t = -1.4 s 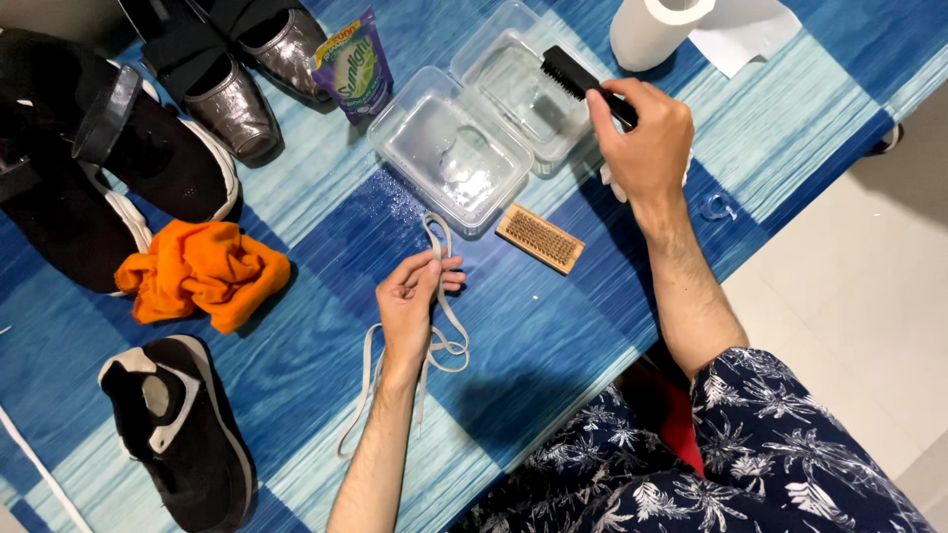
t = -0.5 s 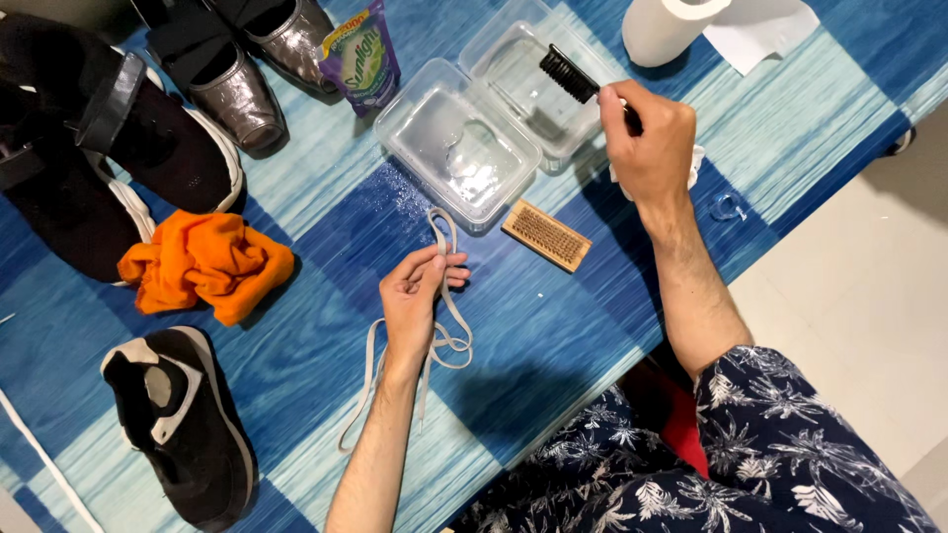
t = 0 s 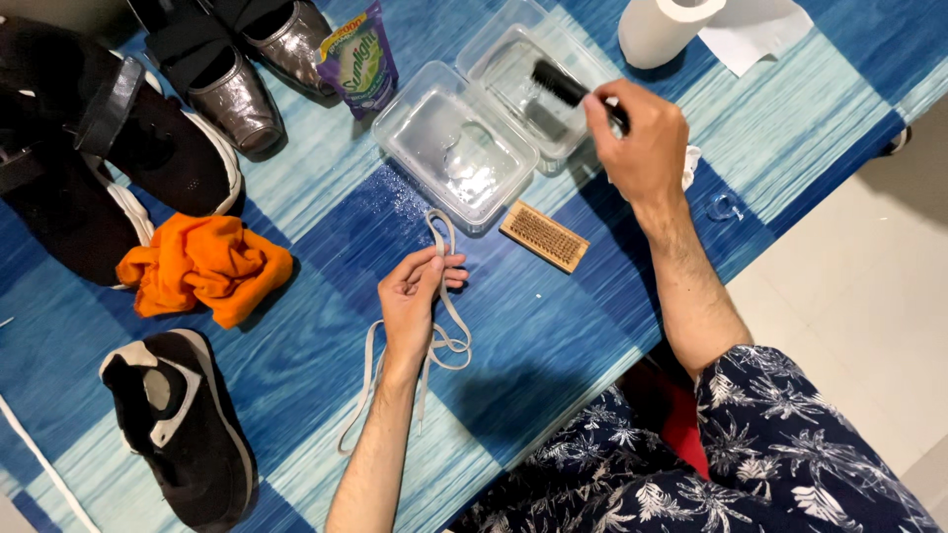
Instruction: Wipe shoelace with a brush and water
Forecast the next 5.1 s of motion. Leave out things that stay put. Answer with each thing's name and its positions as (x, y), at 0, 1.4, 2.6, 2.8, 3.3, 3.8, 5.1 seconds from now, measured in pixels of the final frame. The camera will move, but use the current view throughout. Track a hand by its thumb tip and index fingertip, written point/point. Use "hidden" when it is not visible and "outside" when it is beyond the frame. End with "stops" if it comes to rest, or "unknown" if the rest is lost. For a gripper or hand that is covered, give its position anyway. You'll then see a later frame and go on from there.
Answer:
black cleaning brush: (578, 93) (580, 103) (472, 240) (464, 250) (463, 238) (470, 243) (472, 246)
grey-white shoelace: (436, 327) (437, 329) (414, 344) stops
left hand: (439, 258)/(448, 247) (441, 259)/(447, 250) (412, 266)/(415, 246) (418, 274)/(419, 254) (418, 275)/(421, 255) (423, 276)/(424, 252) (430, 277)/(430, 253)
right hand: (592, 96)/(593, 104) (586, 110)/(596, 103) (490, 242)/(483, 235) (478, 255)/(473, 241) (476, 245)/(477, 231) (483, 246)/(484, 233) (484, 249)/(486, 235)

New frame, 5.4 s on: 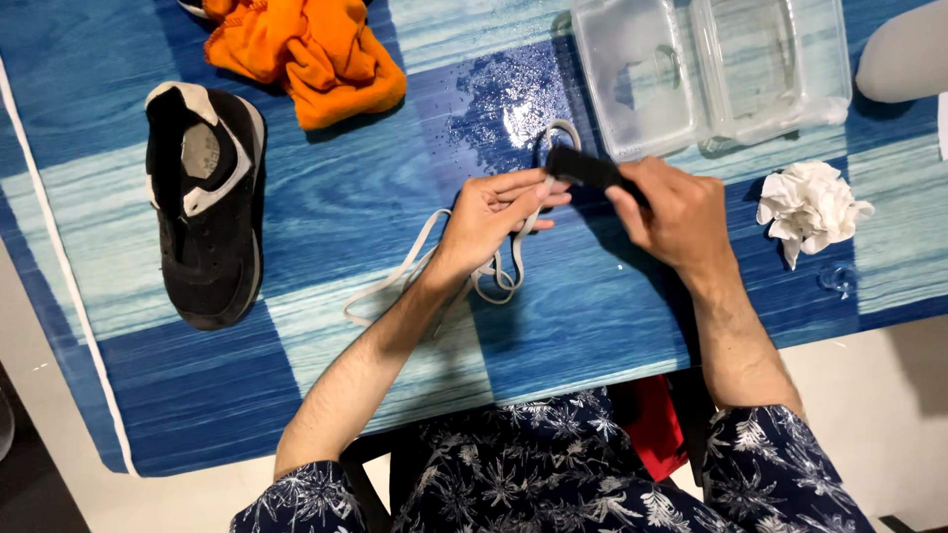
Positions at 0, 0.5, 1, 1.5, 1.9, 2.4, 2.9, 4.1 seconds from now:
black cleaning brush: (597, 173) (596, 177) (593, 187) (592, 185) (613, 162) (621, 161) (615, 165) (627, 164)
right hand: (608, 188)/(616, 172) (611, 192)/(619, 176) (608, 198)/(612, 184) (608, 197)/(613, 184) (620, 181)/(630, 165) (634, 181)/(638, 168) (627, 183)/(634, 168) (638, 181)/(642, 174)

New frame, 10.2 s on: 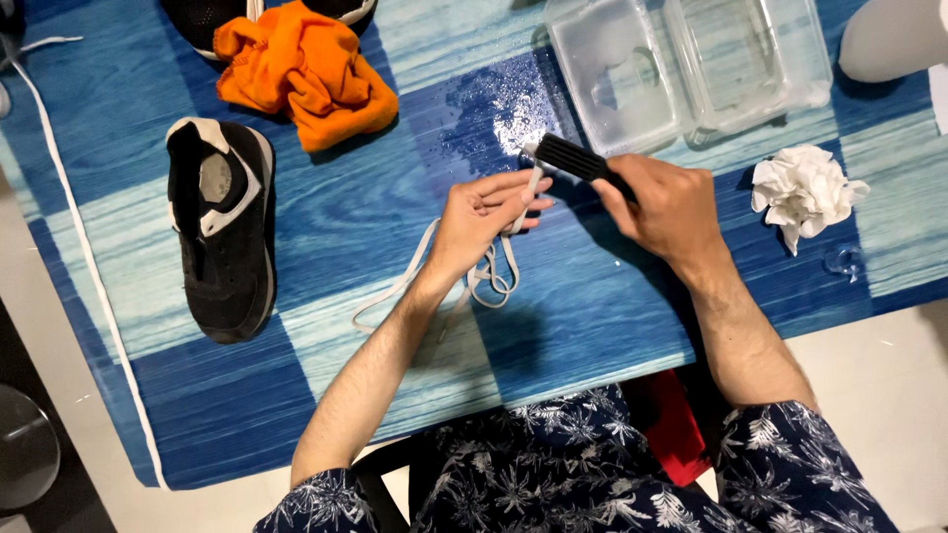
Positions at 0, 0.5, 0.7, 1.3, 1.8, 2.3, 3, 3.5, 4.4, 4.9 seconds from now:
black cleaning brush: (585, 164) (591, 163) (603, 163) (590, 183) (596, 174) (585, 171) (617, 166) (780, 65) (779, 84) (774, 82)
right hand: (599, 184)/(607, 168) (608, 181)/(618, 165) (618, 180)/(627, 170) (606, 196)/(617, 185) (615, 193)/(623, 178) (601, 189)/(612, 174) (643, 170)/(634, 166) (806, 92)/(785, 99) (769, 95)/(796, 100) (768, 94)/(790, 95)

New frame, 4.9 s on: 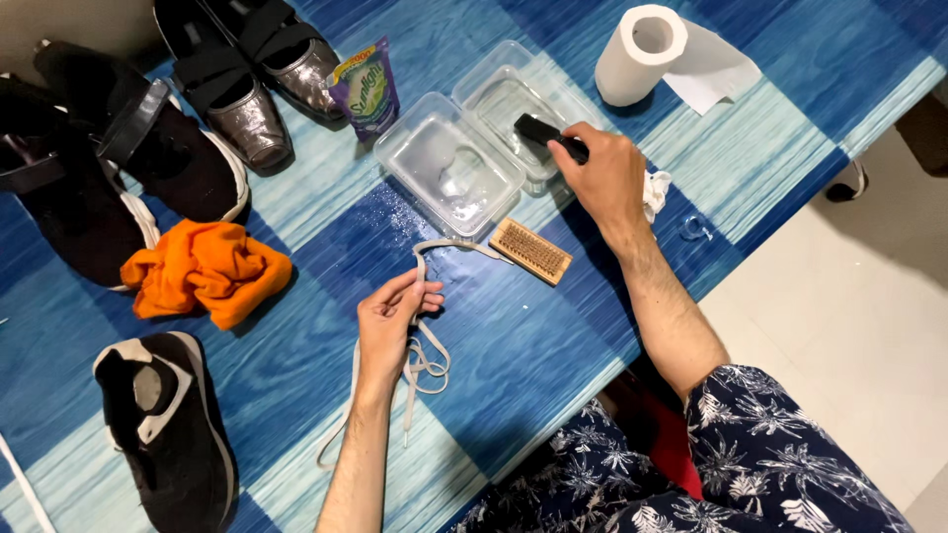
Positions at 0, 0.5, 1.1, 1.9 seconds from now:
black cleaning brush: (551, 138) (553, 135) (563, 116) (551, 130)
right hand: (551, 146)/(567, 141) (555, 142)/(569, 137) (565, 127)/(578, 121) (558, 137)/(568, 138)

